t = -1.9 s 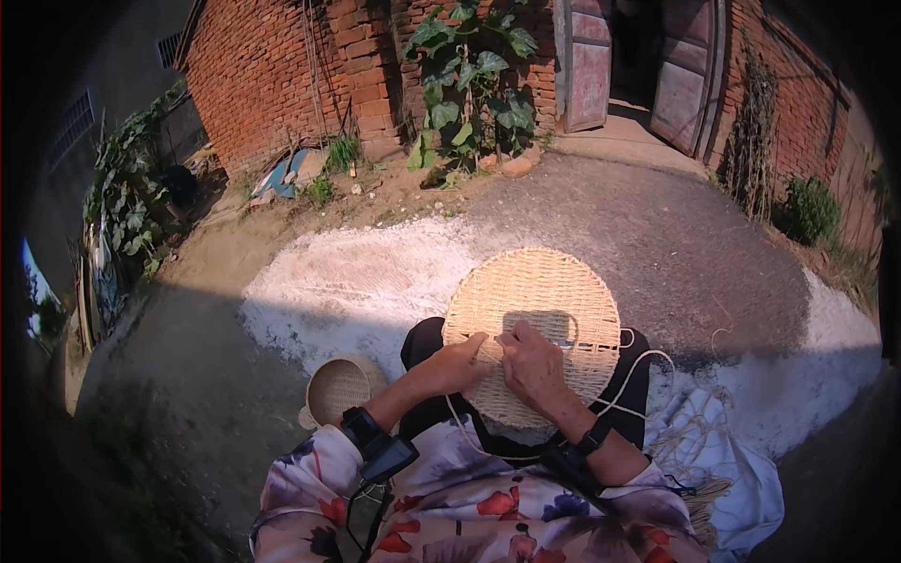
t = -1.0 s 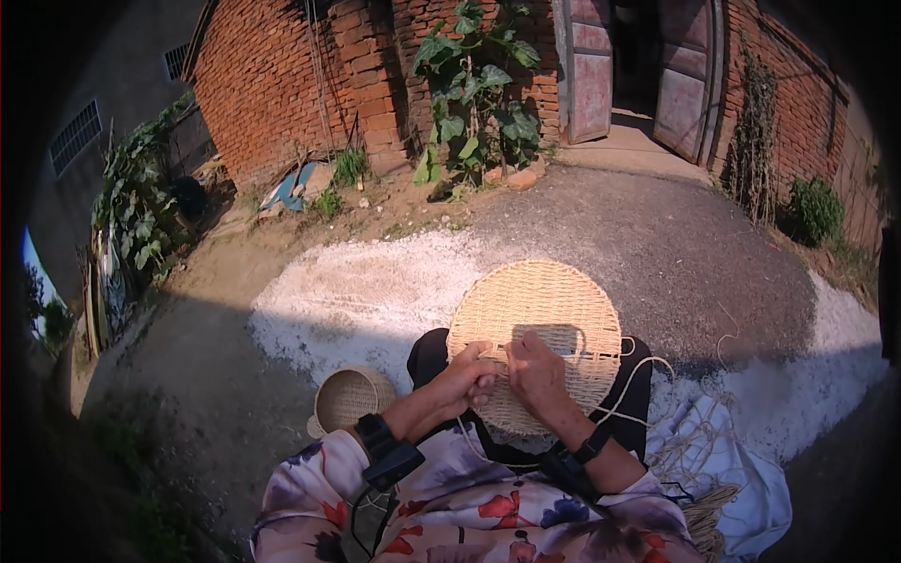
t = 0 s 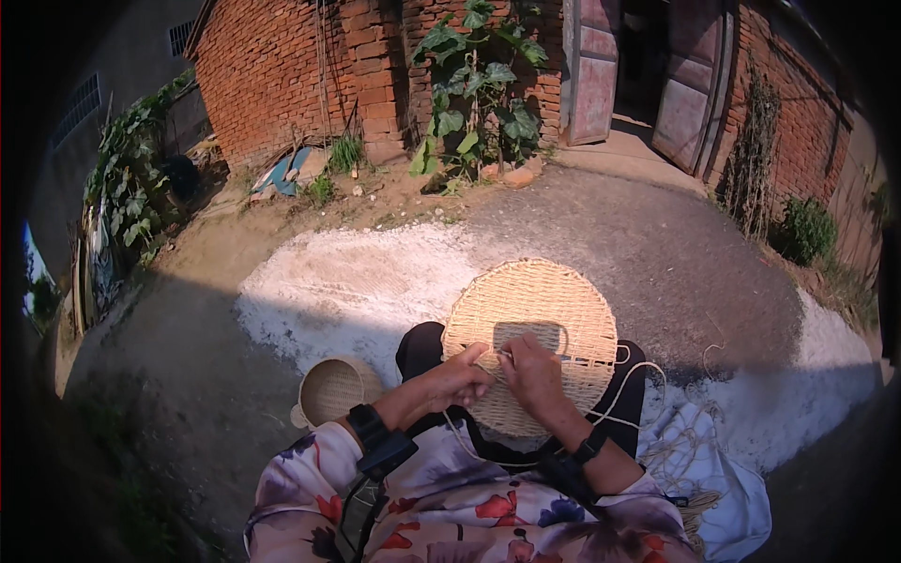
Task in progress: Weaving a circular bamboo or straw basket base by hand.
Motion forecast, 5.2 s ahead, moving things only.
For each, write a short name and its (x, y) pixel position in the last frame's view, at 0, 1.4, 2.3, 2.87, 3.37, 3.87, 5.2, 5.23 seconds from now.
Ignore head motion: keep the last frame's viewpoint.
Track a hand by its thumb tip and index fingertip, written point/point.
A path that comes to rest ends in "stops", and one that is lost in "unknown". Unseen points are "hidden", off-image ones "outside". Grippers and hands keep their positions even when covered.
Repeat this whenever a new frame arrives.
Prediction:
straw weaving cord: (614, 403) (612, 395) (502, 433) (505, 434) (513, 432) (510, 433) (557, 429) (556, 430)
left hand: (493, 380)/(497, 357) (491, 381)/(491, 354) (500, 357)/(498, 356) (503, 353)/(502, 352) (516, 363)/(525, 344) (522, 372)/(522, 334) (534, 360)/(530, 365) (530, 362)/(526, 366)
right hand: (500, 359)/(508, 354) (495, 360)/(504, 357) (535, 357)/(540, 358) (535, 364)/(532, 357) (541, 367)/(541, 360) (538, 364)/(536, 359) (576, 358)/(580, 356) (570, 360)/(573, 356)

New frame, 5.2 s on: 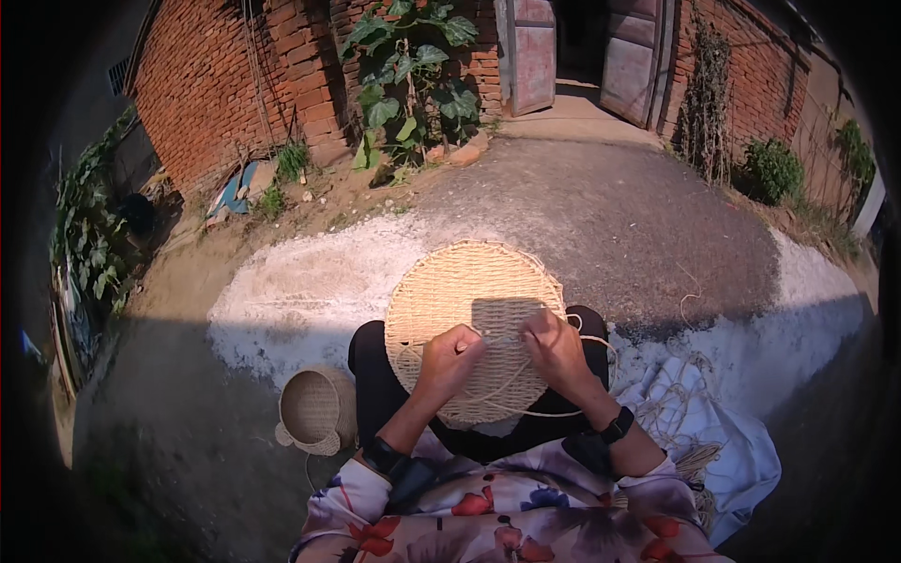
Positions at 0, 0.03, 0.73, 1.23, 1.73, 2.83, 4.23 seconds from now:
left hand: (484, 343)/(482, 348) (481, 345)/(478, 350) (475, 345)/(468, 348) (503, 345)/(498, 344) (507, 348)/(507, 337) (510, 354)/(509, 320) (507, 338)/(502, 341)
right hand: (528, 335)/(532, 331) (523, 337)/(526, 333) (516, 355)/(513, 347) (533, 348)/(528, 340) (529, 350)/(530, 346) (518, 342)/(518, 335) (546, 340)/(547, 334)

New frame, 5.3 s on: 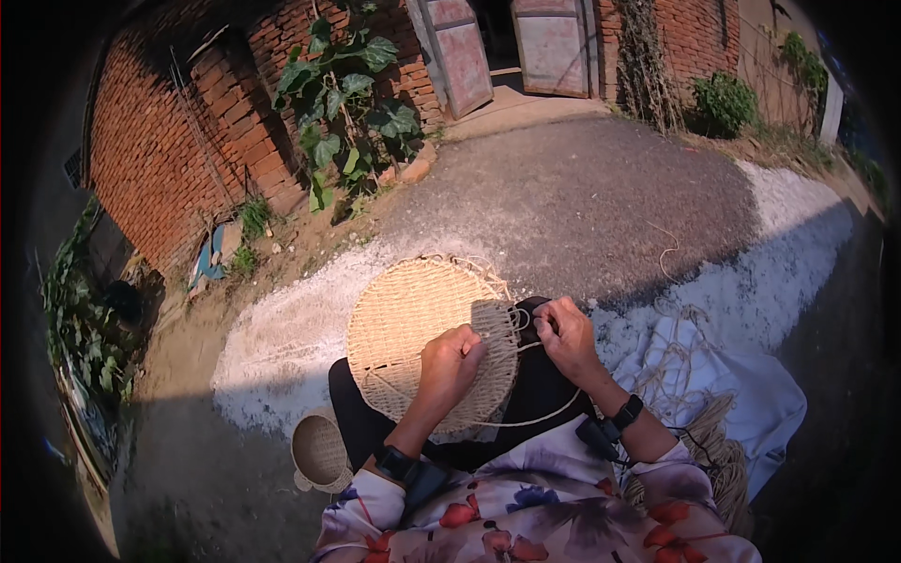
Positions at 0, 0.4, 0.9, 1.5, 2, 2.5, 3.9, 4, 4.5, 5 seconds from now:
straw weaving cord: (514, 424) (514, 425) (553, 328) (512, 343) (567, 331) (515, 349) (491, 354) (523, 344) (521, 347) (513, 349)
left hand: (482, 345)/(473, 352) (489, 342)/(483, 338) (345, 349)/(345, 354) (350, 349)/(357, 352) (352, 345)/(360, 344) (351, 347)/(358, 346) (372, 364)/(365, 374) (352, 364)/(352, 371) (367, 381)/(363, 372) (385, 383)/(384, 369)
right hand: (538, 328)/(540, 320) (523, 340)/(526, 331) (650, 304)/(651, 294) (543, 341)/(541, 327) (667, 317)/(667, 306) (551, 341)/(562, 346) (555, 337)/(567, 339) (563, 335)/(576, 338) (563, 340)/(573, 337) (551, 346)/(557, 340)

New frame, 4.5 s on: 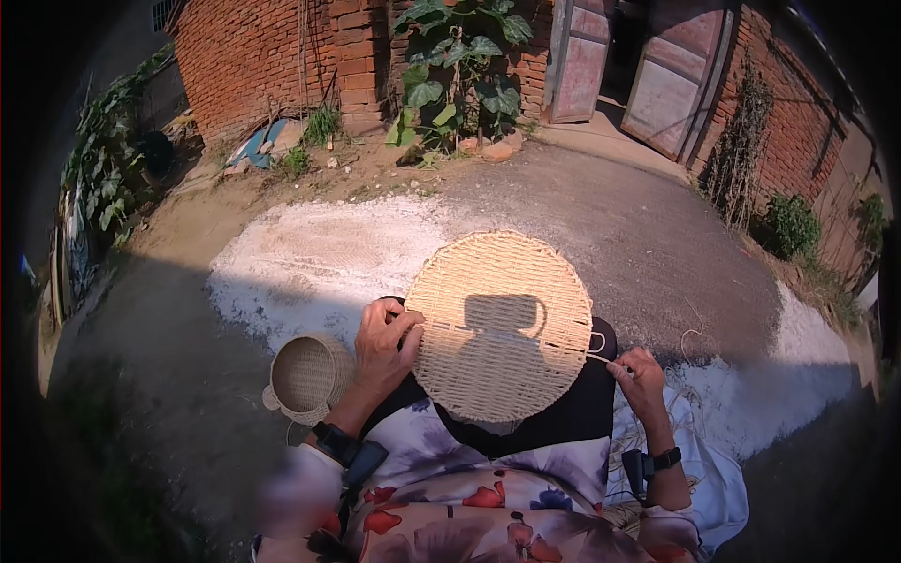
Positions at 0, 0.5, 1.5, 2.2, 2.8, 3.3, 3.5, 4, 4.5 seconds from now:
round woven straw basket with unfinished sides: (498, 327) (498, 328) (505, 328) (531, 324) (510, 330) (489, 330) (491, 326) (532, 287) (495, 324)
straw weaving cord: (600, 359) (598, 358) (638, 356) (581, 424) (668, 354) stops
left hand: (417, 332)/(417, 322) (435, 341)/(443, 328) (565, 352)/(588, 335) (573, 368)/(575, 360) (474, 268)/(471, 267) (375, 283)/(382, 296) (384, 280)/(393, 293) (425, 236)/(429, 240) (454, 248)/(451, 254)
right hand: (608, 368)/(616, 369) (596, 368)/(604, 366) (585, 365)/(593, 367) (711, 476)/(715, 481) (612, 350)/(608, 340) (573, 335)/(566, 329) (569, 335)/(564, 330) (613, 296)/(608, 288) (639, 360)/(632, 355)

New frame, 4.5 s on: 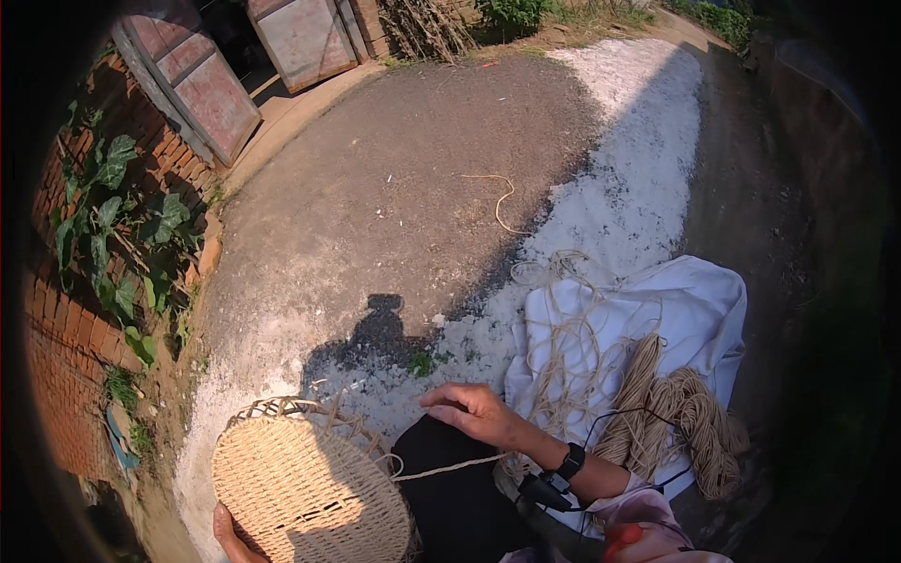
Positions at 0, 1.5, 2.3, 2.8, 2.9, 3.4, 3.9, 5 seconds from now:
round woven straw basket with unfinished sides: (310, 490) (268, 490) (360, 444) (360, 410) (361, 406) (368, 393) (374, 409) (371, 390)
left hand: (216, 508)/(226, 494) (188, 533)/(207, 533) outside outside outside outside (410, 558)/(394, 553) outside
right hand: (434, 411)/(425, 405) (339, 456)/(330, 447) (386, 410)/(395, 418) (378, 387)/(375, 375) (381, 382)/(379, 369) (382, 368)/(383, 357) (388, 397)/(386, 375) (376, 378)/(388, 356)

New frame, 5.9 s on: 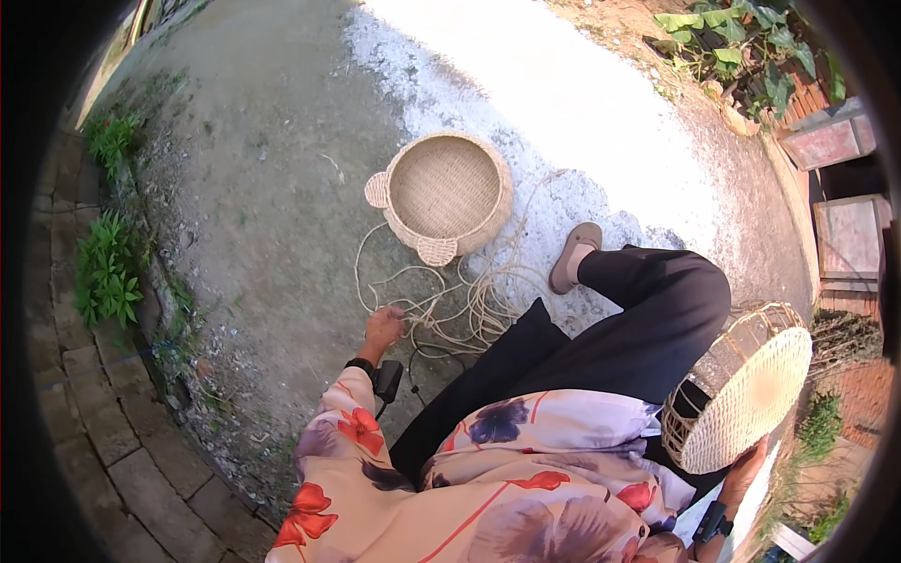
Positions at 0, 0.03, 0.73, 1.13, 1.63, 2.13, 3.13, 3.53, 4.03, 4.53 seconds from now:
round woven straw basket with unfinished sides: (741, 393) (740, 392) (726, 368) (744, 396) (744, 396) (744, 396) (744, 396) (744, 396) (756, 414) (755, 413)
long tangled straw cord: (422, 312) (419, 313) (429, 337) (713, 491) (746, 558) (772, 543) (752, 561) (744, 546) (740, 557) (757, 551)
left hand: (406, 323)/(406, 321) (402, 321)/(401, 320) (398, 231)/(402, 238) (635, 261)/(621, 268) (628, 507)/(637, 502) (696, 438)/(685, 421) (721, 469)/(708, 460) (696, 431)/(687, 422) (737, 440)/(741, 431) (703, 455)/(701, 444)
right hand: (766, 438)/(757, 423) (766, 436)/(757, 421) (765, 427)/(756, 427) (708, 430)/(671, 428) (675, 434)/(671, 417) (724, 455)/(723, 438) (723, 490)/(729, 470) (698, 488)/(691, 481) (718, 485)/(712, 481) (708, 493)/(700, 491)

